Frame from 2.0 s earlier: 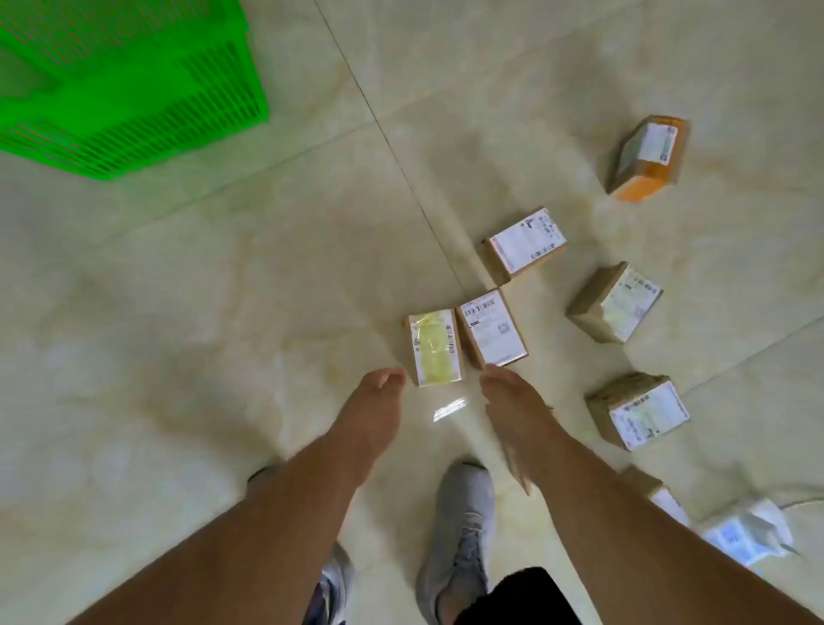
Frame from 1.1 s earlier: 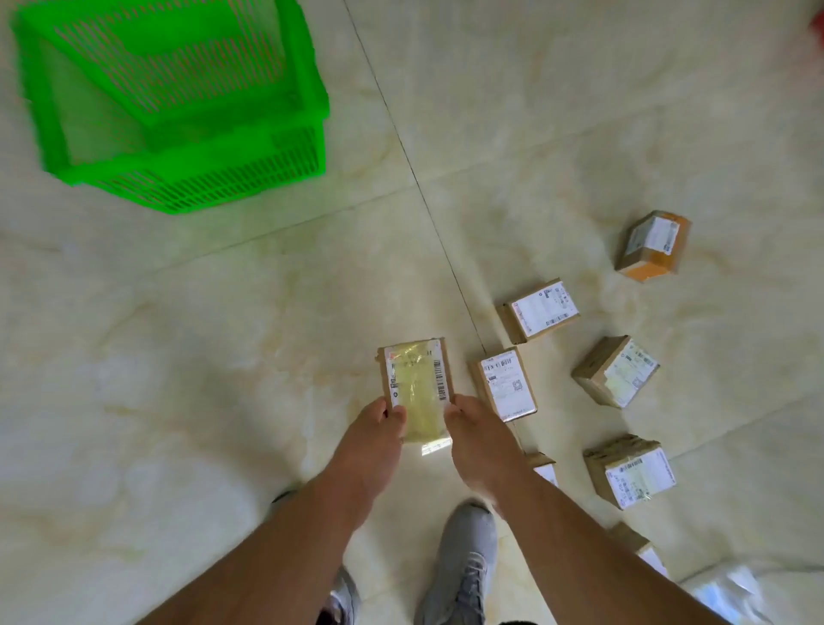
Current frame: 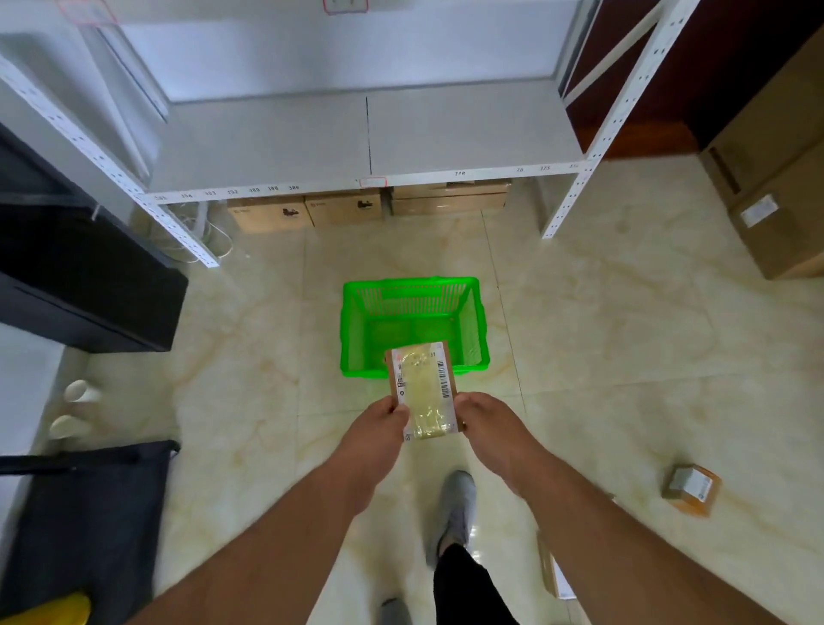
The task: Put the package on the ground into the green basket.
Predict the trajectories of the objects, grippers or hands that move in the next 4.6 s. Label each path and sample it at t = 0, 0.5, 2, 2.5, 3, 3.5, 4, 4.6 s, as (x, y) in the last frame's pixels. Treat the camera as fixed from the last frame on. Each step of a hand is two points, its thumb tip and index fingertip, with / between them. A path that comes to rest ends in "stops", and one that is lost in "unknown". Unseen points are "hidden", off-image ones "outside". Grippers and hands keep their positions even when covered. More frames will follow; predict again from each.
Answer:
small cardboard box with yellow label: (422, 389) (406, 320) (379, 326) stops
left hand: (406, 408)/(428, 402) (392, 329)/(405, 321) (392, 329)/(390, 323) (393, 332)/(392, 329) (434, 320)/(433, 318) (489, 403)/(488, 395) (542, 524)/(541, 516) (569, 576)/(564, 572)
right hand: (459, 401)/(437, 410) (432, 314)/(421, 329) (387, 317)/(391, 318) (404, 328)/(405, 324) (445, 308)/(442, 312) (506, 421)/(502, 416) (556, 564)/(554, 555) (594, 578)/(595, 574)

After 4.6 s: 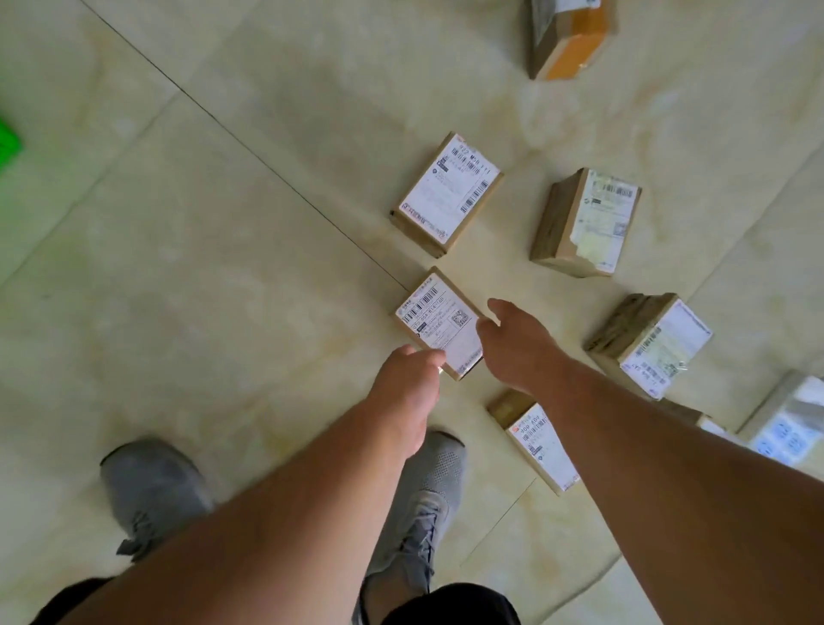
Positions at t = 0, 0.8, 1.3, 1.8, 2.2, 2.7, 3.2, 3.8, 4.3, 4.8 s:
small cardboard box with white QR-code label: (442, 322) (141, 282) hidden outside outside outside outside outside stops
left hand: (443, 355)/(435, 354) (13, 358)/outside unknown
right hand: (489, 317)/(491, 304) (144, 248)/(135, 254) unknown

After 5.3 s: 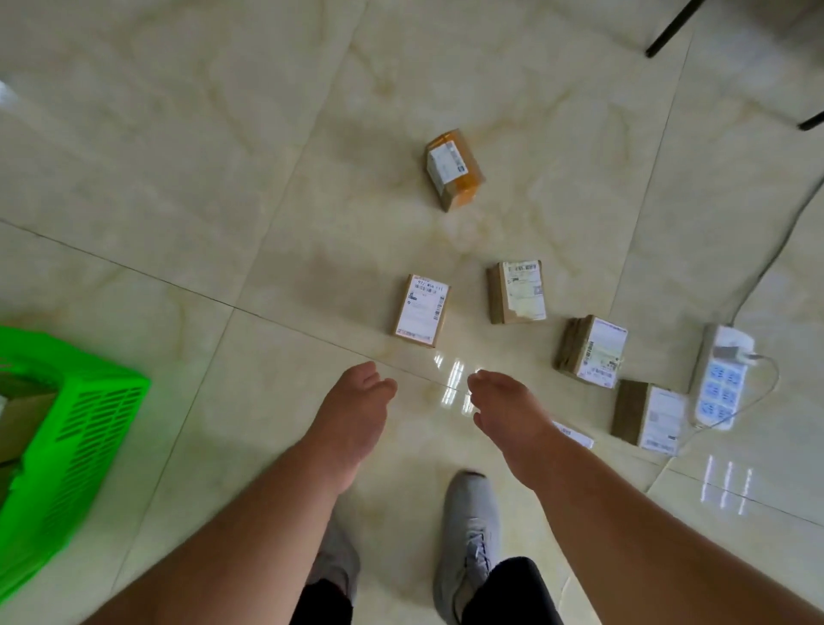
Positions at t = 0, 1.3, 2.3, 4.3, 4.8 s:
small cardboard box with white barcode label: (422, 309) (297, 348) outside (24, 532) (17, 518)
left hand: (397, 384)/(381, 364) (260, 396)/(265, 365) outside unknown
right hand: (483, 398)/(474, 398) (298, 346)/(295, 365) outside outside outside

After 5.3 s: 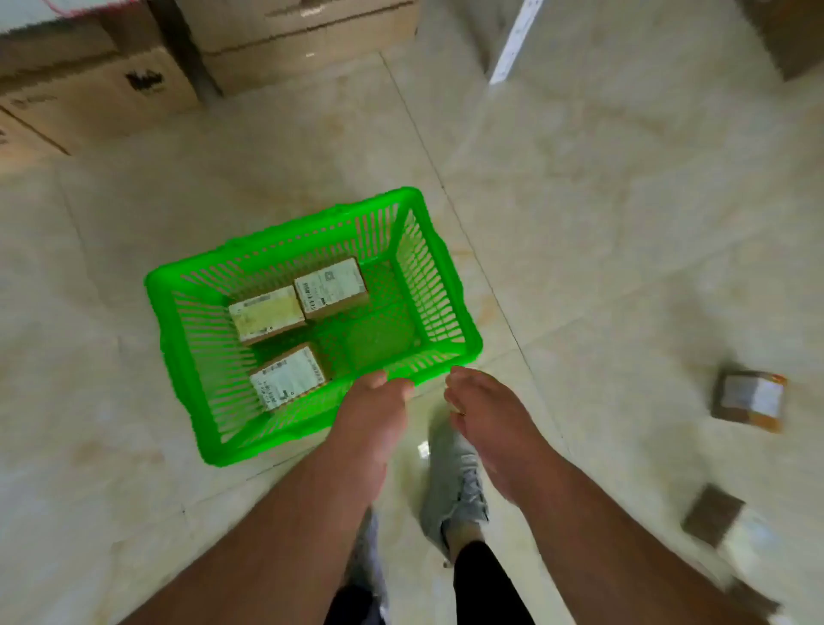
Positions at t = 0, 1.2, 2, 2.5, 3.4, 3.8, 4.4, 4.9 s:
small cardboard box with white barcode label: outside outside outside outside outside (573, 595) (475, 468) (432, 374)
left hand: (414, 385)/(399, 374) outside outside outside outside outside (492, 547)/(496, 498) (439, 414)/(442, 387)
right hand: (459, 381)/(449, 374) outside outside outside outside outside (549, 494)/(501, 476) (481, 363)/(450, 356)

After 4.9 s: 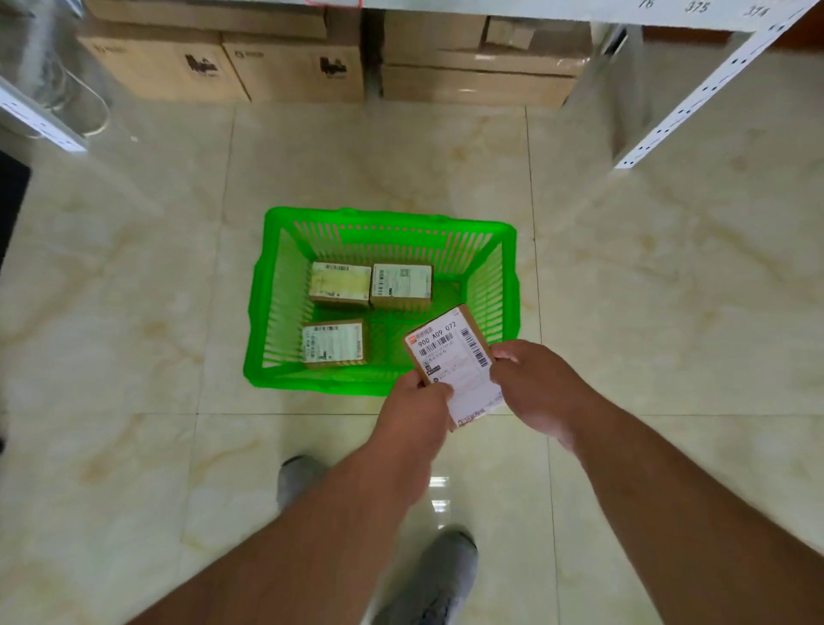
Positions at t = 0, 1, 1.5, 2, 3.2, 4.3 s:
small cardboard box with white barcode label: (455, 366) (400, 333) (393, 346) (402, 346) stops
left hand: (449, 393)/(460, 373) (402, 343)/(407, 334) unknown
right hand: (501, 364)/(476, 352) (411, 312)/(412, 322) (400, 330)/(397, 328) (443, 319)/(437, 313) outside outside

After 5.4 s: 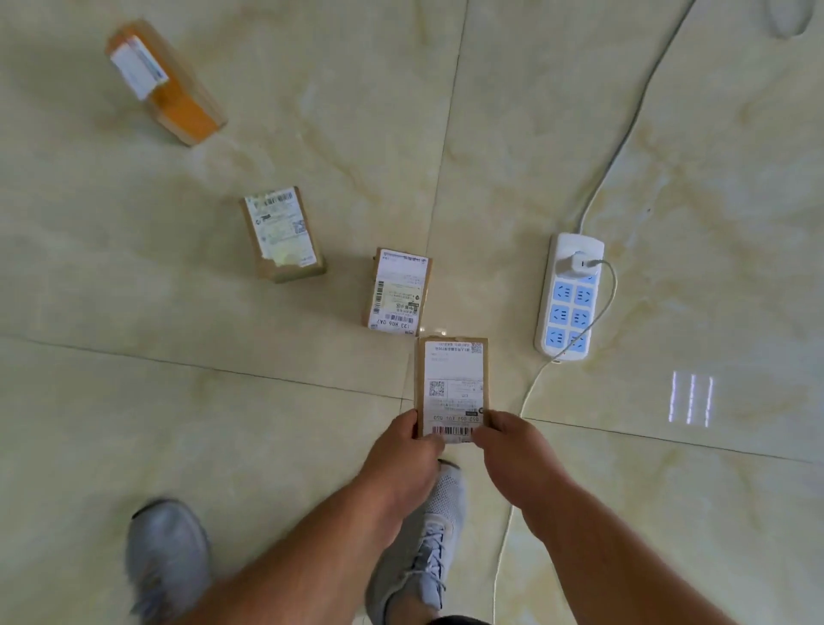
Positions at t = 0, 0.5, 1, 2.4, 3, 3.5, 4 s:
small cardboard box with white QR-code label: (453, 389) (145, 399) outside outside outside outside outside
left hand: (442, 440)/(455, 409) (49, 527)/(93, 442) outside outside outside outside outside
right hand: (482, 437)/(456, 426) (139, 477)/(110, 457) outside outside unknown

